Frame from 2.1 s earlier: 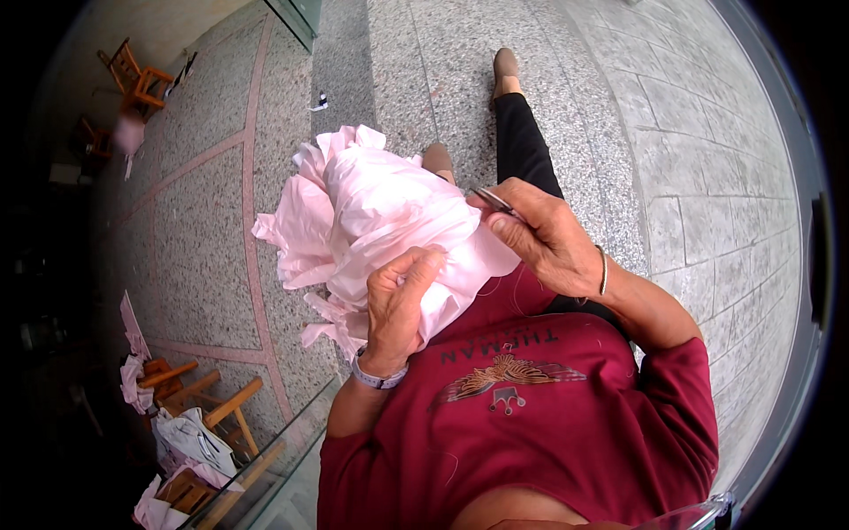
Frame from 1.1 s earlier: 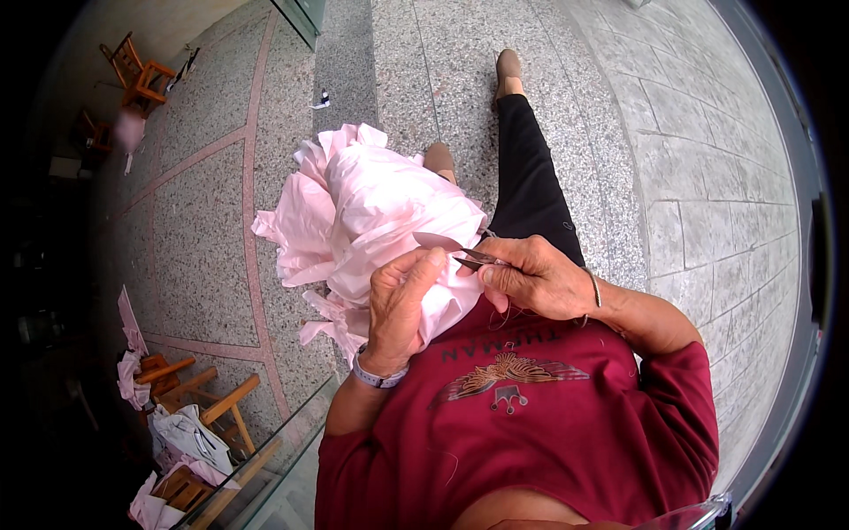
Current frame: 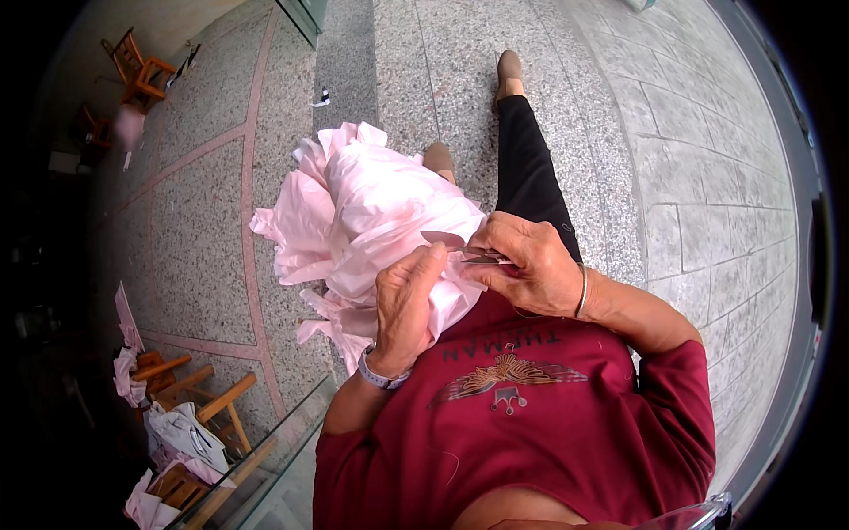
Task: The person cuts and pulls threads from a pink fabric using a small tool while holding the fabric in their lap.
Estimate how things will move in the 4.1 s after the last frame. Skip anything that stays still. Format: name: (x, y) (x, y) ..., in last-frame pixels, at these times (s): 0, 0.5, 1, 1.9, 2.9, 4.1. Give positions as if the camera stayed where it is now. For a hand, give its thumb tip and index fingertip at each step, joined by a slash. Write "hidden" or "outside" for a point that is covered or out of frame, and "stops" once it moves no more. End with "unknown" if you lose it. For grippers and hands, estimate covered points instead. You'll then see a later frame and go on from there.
small metal thread snips: (488, 261) (529, 212) (521, 231) (508, 219) (482, 256) (481, 255)
left hand: (435, 250)/(458, 248) (438, 248)/(460, 250) (440, 246)/(463, 254) (445, 262)/(447, 266) (438, 255)/(450, 249) (438, 257)/(451, 250)
right hand: (477, 273)/(477, 250) (503, 230)/(506, 225) (500, 235)/(501, 223) (492, 233)/(495, 232) (491, 267)/(493, 276) (488, 265)/(481, 273)

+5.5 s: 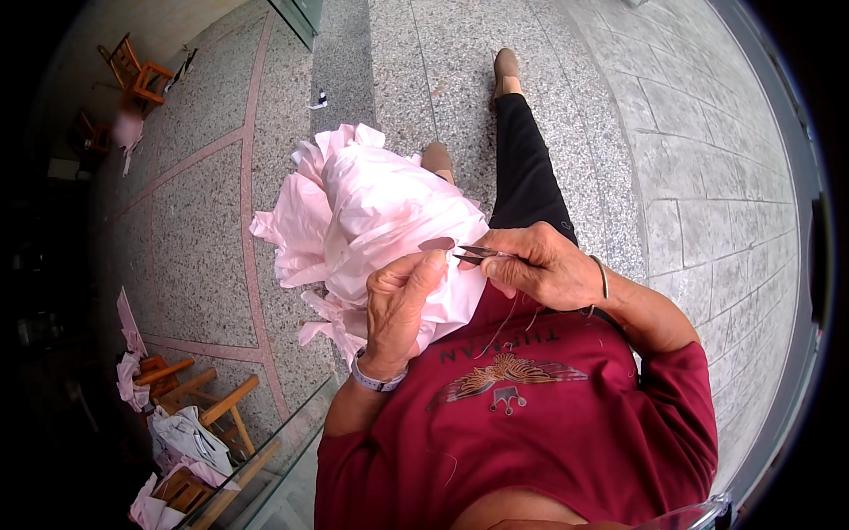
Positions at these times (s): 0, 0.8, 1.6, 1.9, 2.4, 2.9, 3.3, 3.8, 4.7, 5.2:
small metal thread snips: (480, 254) (494, 215) (476, 261) stops
right hand: (487, 265)/(470, 269) (487, 244)/(479, 248) (486, 268)/(485, 275) (484, 268)/(486, 278) (484, 267)/(487, 278) (483, 265)/(480, 275) (476, 270)/(471, 282) (479, 274)/(478, 297) (483, 268)/(470, 277) unknown

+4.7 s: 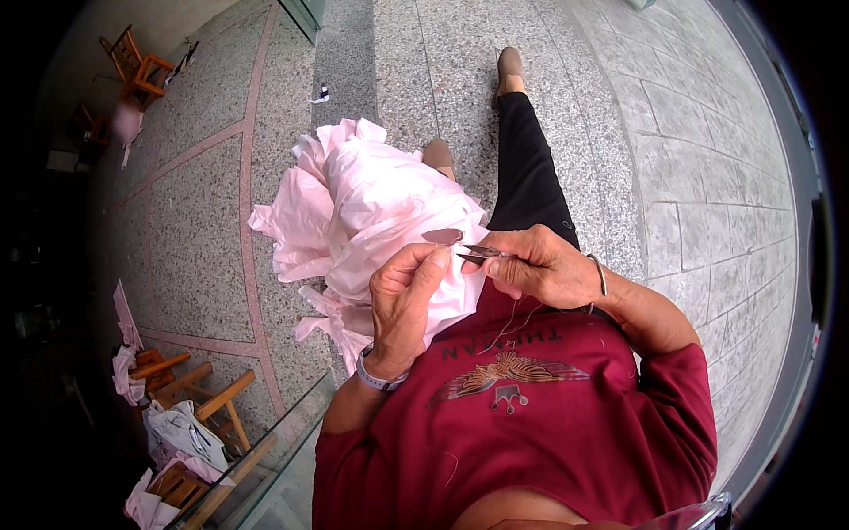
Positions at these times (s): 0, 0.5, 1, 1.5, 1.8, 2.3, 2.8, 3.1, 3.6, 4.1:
small metal thread snips: (483, 254) (482, 255) (481, 255) (488, 327) (499, 229) (476, 238) (510, 193) (466, 225) (493, 196) (505, 182)

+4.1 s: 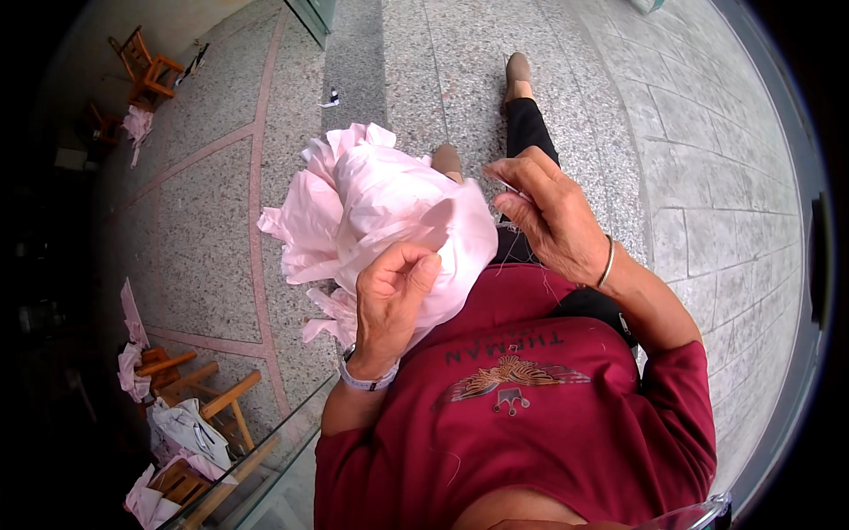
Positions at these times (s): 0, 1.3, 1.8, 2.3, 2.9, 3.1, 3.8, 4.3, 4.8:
small metal thread snips: (511, 188) (478, 261) (475, 261) (464, 321) (476, 264) (475, 263) (470, 269) (495, 303) (495, 233)
left hand: (435, 259)/(436, 258) (436, 264)/(441, 264) (438, 262)/(444, 265) (453, 271)/(458, 275) (431, 257)/(439, 261) (431, 259)/(439, 262) (444, 264)/(451, 272) (442, 261)/(447, 268) (429, 255)/(437, 257)
right hand: (503, 201)/(498, 186) (480, 273)/(471, 281) (477, 273)/(473, 288) (472, 333)/(484, 346) (476, 275)/(471, 284) (474, 273)/(471, 283) (472, 278)/(480, 301) (499, 305)/(508, 324) (482, 263)/(483, 247)

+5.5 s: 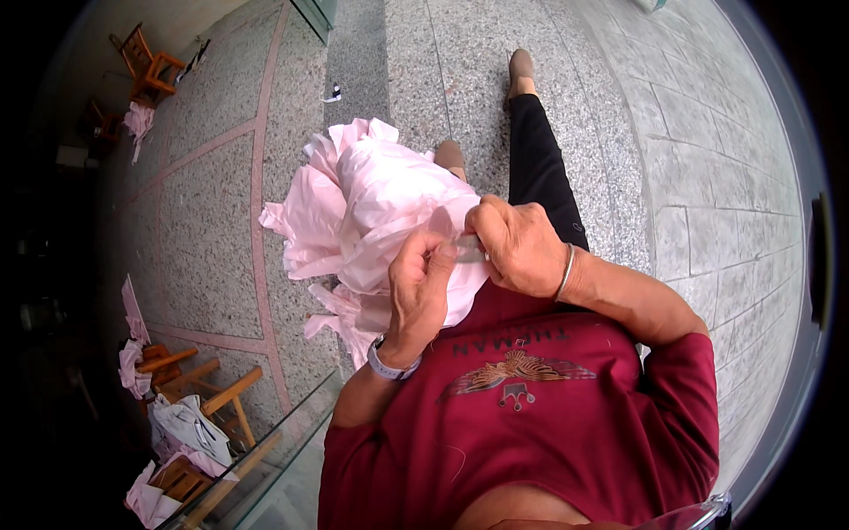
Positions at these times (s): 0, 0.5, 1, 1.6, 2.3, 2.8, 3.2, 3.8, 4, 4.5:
small metal thread snips: (471, 249) (472, 220) (495, 175) (484, 200) (508, 194) (491, 237) (479, 239) (473, 246) stops
left hand: (448, 243)/(452, 251) (446, 230)/(453, 241) (444, 238)/(447, 246) (428, 252)/(425, 260) (446, 246)/(452, 236) (428, 241)/(440, 234) (435, 243)/(447, 231) stops
right hand: (483, 242)/(484, 228) (484, 228)/(478, 208) (487, 194)/(471, 191) (477, 224)/(477, 221) (492, 208)/(491, 201) (496, 251)/(495, 249) (483, 248)/(481, 257) (481, 256)/(477, 264) stops

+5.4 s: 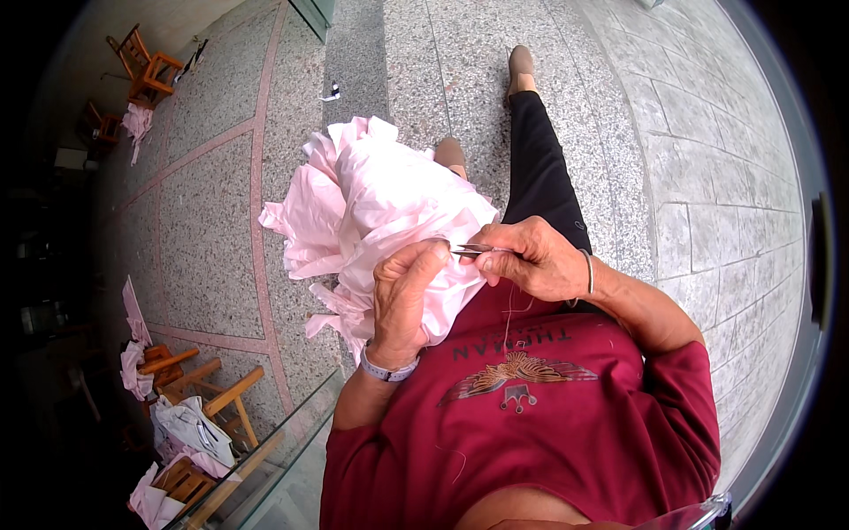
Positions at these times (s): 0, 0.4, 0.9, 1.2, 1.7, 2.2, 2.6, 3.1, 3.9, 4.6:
small metal thread snips: (475, 250) (475, 240) (518, 233) (506, 216) (478, 217) (527, 119) (472, 207) (537, 158) (484, 252) (479, 253)
left hand: (438, 249)/(452, 249) (453, 256)/(462, 253) (461, 260)/(460, 255) (458, 256)/(457, 253) (461, 251)/(461, 253) (450, 251)/(450, 259) (441, 254)/(436, 254) (428, 252)/(430, 251) (438, 250)/(456, 252) (442, 251)/(461, 260)
right hand: (479, 261)/(473, 266) (479, 247)/(481, 273) (511, 236)/(513, 261) (489, 254)/(489, 233) (473, 234)/(479, 219) (522, 141)/(526, 133) (470, 221)/(462, 211) (539, 174)/(531, 168) (493, 263)/(488, 266) (488, 263)/(488, 271)

